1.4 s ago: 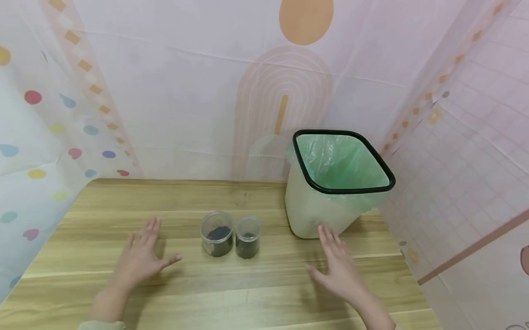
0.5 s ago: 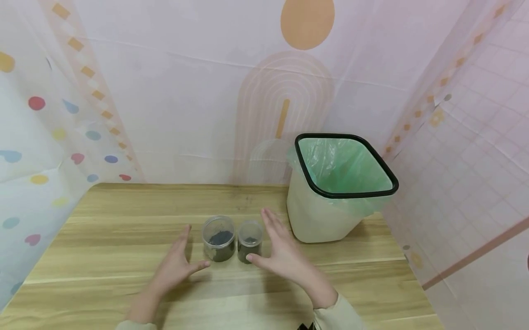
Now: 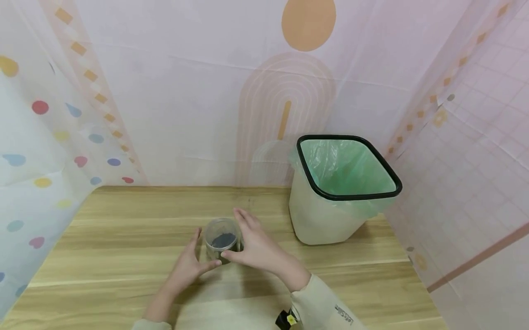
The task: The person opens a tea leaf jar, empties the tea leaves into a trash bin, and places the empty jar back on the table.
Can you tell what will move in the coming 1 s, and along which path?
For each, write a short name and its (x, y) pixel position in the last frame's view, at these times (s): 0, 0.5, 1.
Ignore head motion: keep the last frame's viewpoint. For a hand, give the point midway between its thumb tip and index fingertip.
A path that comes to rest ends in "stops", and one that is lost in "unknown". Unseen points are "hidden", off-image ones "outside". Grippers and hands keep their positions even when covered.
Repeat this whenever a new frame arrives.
right hand: (217, 228) (207, 228) (205, 233)

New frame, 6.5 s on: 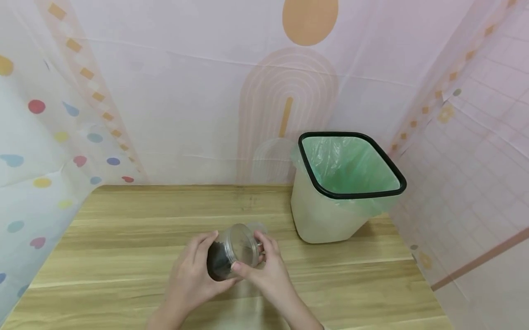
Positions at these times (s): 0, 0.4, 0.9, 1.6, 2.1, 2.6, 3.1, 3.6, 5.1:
wide clear jar of tea leaves: (226, 257) (225, 262) (223, 252) (225, 270) (221, 255) (232, 264) (229, 263) (231, 259) (233, 266)
wide clear round jar lid: (243, 246) (243, 254) (237, 242) (243, 260) (236, 246) (250, 256) (247, 254) (250, 250) (253, 259)
left hand: (217, 254) (219, 263) (216, 250) (219, 267) (215, 254) (225, 263) (222, 263) (221, 256) (226, 263)
right hand: (233, 243) (236, 251) (239, 241) (240, 259) (243, 248) (238, 251) (244, 250) (236, 247) (242, 256)

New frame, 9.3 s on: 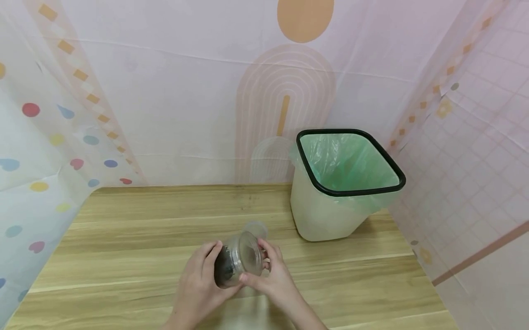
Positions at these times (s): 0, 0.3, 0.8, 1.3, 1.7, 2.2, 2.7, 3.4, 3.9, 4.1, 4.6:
wide clear jar of tea leaves: (231, 261) (231, 264) (231, 272) (231, 264) (232, 266) (232, 270) (232, 275) (222, 273) (214, 265) (211, 265) (208, 264)
wide clear round jar lid: (250, 253) (250, 256) (251, 267) (250, 257) (252, 259) (253, 263) (255, 267) (258, 264) (261, 265) (261, 265) (258, 273)
left hand: (220, 259) (220, 262) (225, 272) (222, 263) (222, 264) (225, 269) (226, 275) (215, 272) (202, 267) (200, 267) (198, 267)
right hand: (237, 253) (237, 254) (239, 261) (238, 256) (238, 258) (238, 261) (240, 264) (244, 262) (246, 262) (246, 263) (245, 272)

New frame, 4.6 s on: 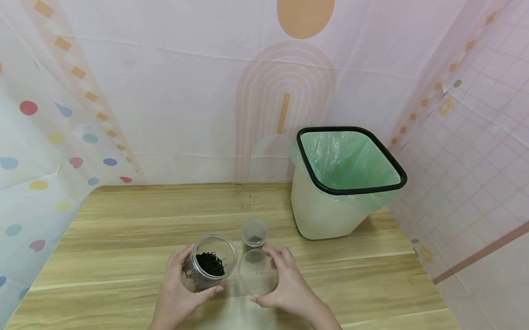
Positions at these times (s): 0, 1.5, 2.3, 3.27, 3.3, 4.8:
wide clear round jar lid: (258, 272) (248, 282) (250, 285) (252, 290) stops
right hand: (245, 270) (237, 280) (239, 284) (241, 288) stops

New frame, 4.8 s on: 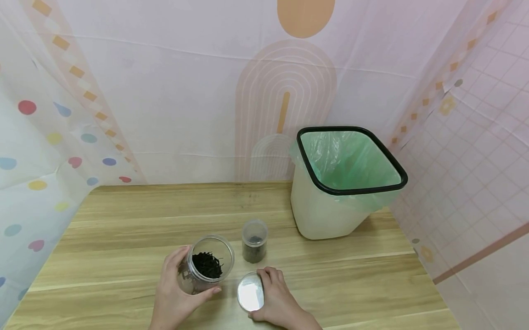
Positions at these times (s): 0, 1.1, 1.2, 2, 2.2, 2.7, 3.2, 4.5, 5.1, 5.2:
wide clear jar of tea leaves: (206, 264) (206, 264) (206, 264) (209, 262) (208, 262) (206, 262) (207, 260) (211, 257) (207, 252) (207, 252)
left hand: (193, 266) (196, 267) (196, 267) (197, 265) (197, 265) (195, 263) (196, 261) (199, 259) (195, 255) (195, 254)
right hand: (241, 289) (240, 290) (241, 289) (259, 269) (267, 264) (287, 254) (310, 246) (395, 186) (395, 166) (393, 167)

